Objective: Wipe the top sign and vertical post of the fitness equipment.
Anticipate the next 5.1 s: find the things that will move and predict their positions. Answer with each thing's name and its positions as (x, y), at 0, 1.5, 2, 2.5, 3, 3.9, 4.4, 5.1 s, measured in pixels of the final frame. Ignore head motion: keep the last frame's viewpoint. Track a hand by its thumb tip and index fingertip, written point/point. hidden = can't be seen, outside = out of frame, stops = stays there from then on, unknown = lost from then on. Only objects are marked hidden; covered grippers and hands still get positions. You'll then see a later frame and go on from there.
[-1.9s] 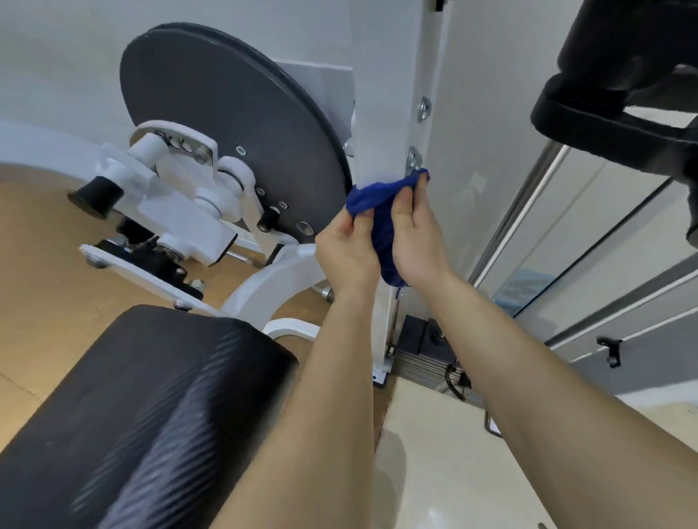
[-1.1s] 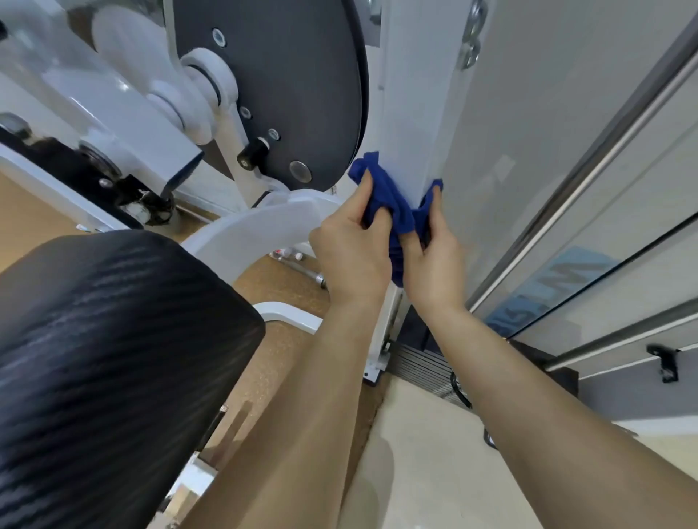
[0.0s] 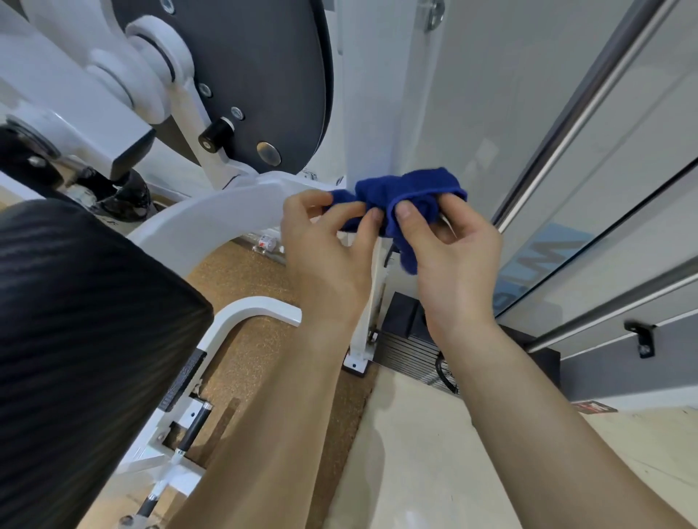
blue cleaning cloth: (397, 197) (367, 241) (358, 275) (357, 278) (356, 296) (358, 306) (358, 324) (356, 348)
left hand: (373, 207)/(366, 202) (361, 252)/(355, 249) (351, 281)/(347, 275) (338, 277)/(343, 276) (343, 295)/(349, 313) (347, 299)/(353, 308) (349, 319)/(354, 324) (348, 344)/(350, 351)
right hand: (402, 208)/(407, 189) (377, 237)/(391, 221) (363, 273)/(389, 247) (364, 278)/(383, 266) (363, 299)/(386, 278) (362, 311)/(383, 290) (362, 325)/(380, 309) (357, 351)/(366, 337)

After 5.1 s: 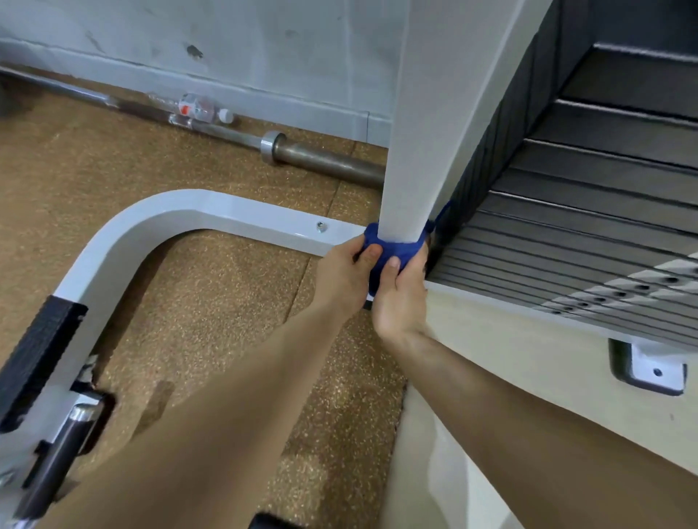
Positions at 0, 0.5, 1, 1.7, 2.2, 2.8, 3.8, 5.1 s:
blue cleaning cloth: (393, 253) (390, 249) (396, 232) (395, 248) (531, 372) hidden hidden hidden
left hand: (373, 248)/(378, 261) (372, 238)/(385, 238) (376, 228)/(388, 236) (384, 248)/(383, 245) (549, 301)/(537, 277) unknown
right hand: (395, 258)/(412, 227) (400, 252)/(415, 225) (403, 235)/(425, 205) (408, 255)/(415, 226) (568, 307)/(563, 342) unknown

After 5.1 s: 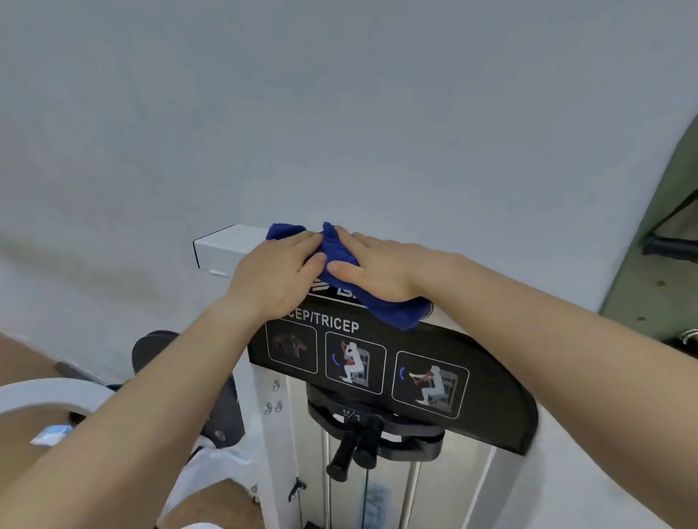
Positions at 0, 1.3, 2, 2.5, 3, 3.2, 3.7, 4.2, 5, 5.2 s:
blue cleaning cloth: (336, 259) (423, 277) (355, 254) (295, 242) (287, 232) (344, 242) (505, 284) (584, 333) (552, 333) (567, 367)
left hand: (319, 249)/(327, 244) (408, 270)/(401, 260) (341, 253)/(330, 249) (283, 238)/(270, 231) (272, 233)/(262, 224) (328, 243)/(321, 245) (508, 285)/(479, 266) (587, 323)/(565, 321) (559, 330)/(519, 290) (584, 390)/(568, 344)
right hand: (329, 263)/(335, 223) (437, 275)/(415, 242) (375, 250)/(355, 237) (307, 240)/(293, 224) (296, 236)/(279, 238) (356, 248)/(337, 254) (513, 285)/(488, 257) (600, 326)/(553, 293) (561, 285)/(516, 276) (572, 344)/(533, 327)

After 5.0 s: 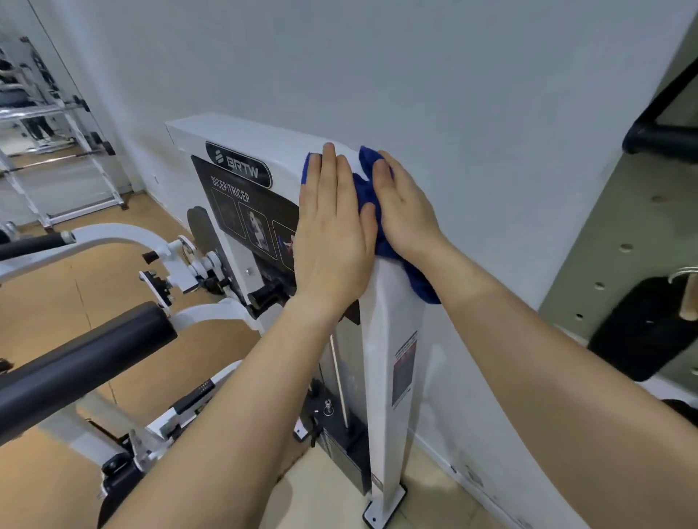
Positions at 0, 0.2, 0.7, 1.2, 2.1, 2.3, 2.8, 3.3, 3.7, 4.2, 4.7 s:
blue cleaning cloth: (373, 213) (390, 250) (378, 243) (393, 275) (393, 397) (393, 422) (396, 325) (391, 402) (391, 400) (388, 438) (386, 447)
left hand: (358, 204)/(333, 163) (387, 269)/(356, 216) (377, 255)/(320, 220) (390, 289)/(340, 257) (392, 412)/(368, 401) (392, 428)/(375, 428) (392, 352)/(361, 328) (388, 416)/(364, 401) (388, 415)/(363, 397) (388, 446)/(363, 430) (385, 456)/(362, 442)
right hand: (381, 161)/(362, 154) (412, 232)/(400, 217) (404, 213)/(390, 226) (422, 256)/(406, 241) (411, 387)/(402, 359) (405, 411)/(402, 378) (417, 316)/(414, 281) (408, 395)/(404, 365) (407, 391)/(406, 361) (404, 423)/(407, 401) (403, 432)/(401, 411)

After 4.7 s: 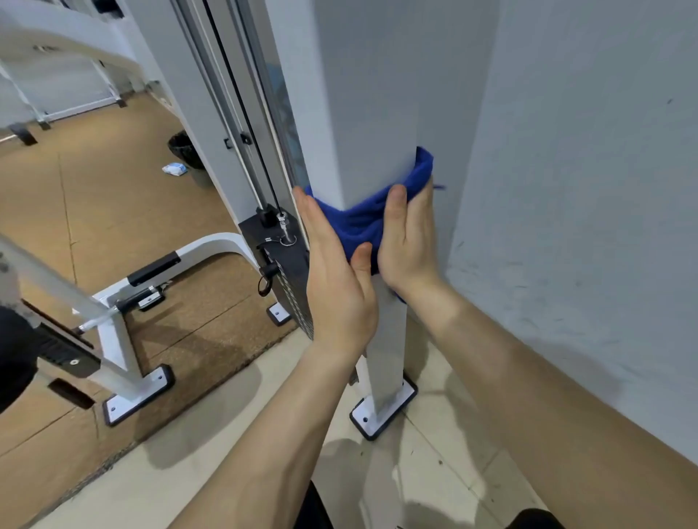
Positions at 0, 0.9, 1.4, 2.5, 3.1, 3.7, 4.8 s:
blue cleaning cloth: (361, 227) (366, 262) (374, 320) (381, 381) (385, 406) (375, 346) outside
left hand: (355, 240)/(299, 201) (361, 272)/(313, 239) (368, 335)/(331, 295) (374, 394)/(357, 365) (379, 418)/(371, 398) (367, 361)/(350, 324) outside
right hand: (402, 184)/(403, 164) (401, 231)/(399, 211) (402, 299)/(401, 277) (399, 364)/(397, 351) (394, 393)/(401, 382) (395, 323)/(394, 305) outside

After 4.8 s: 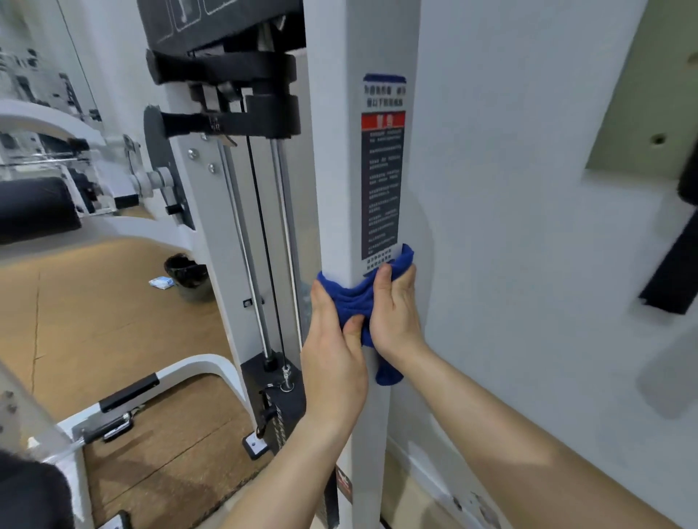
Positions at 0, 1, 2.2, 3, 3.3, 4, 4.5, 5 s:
blue cleaning cloth: (360, 299) outside (344, 255) (340, 330) (350, 357) (347, 451) (350, 486) (351, 505)
left hand: (349, 314)/(320, 269) (299, 3)/(301, 3) (320, 258)/(339, 258) (328, 322)/(340, 330) (332, 348)/(346, 341) (338, 441)/(349, 429) (337, 473)/(349, 461) (337, 499)/(347, 485)
right hand: (387, 259)/(384, 256) outside (348, 258)/(366, 241) (350, 330)/(337, 323) (353, 357)/(361, 344) (351, 452)/(346, 444) (353, 483)/(353, 473) (351, 505)/(362, 491)

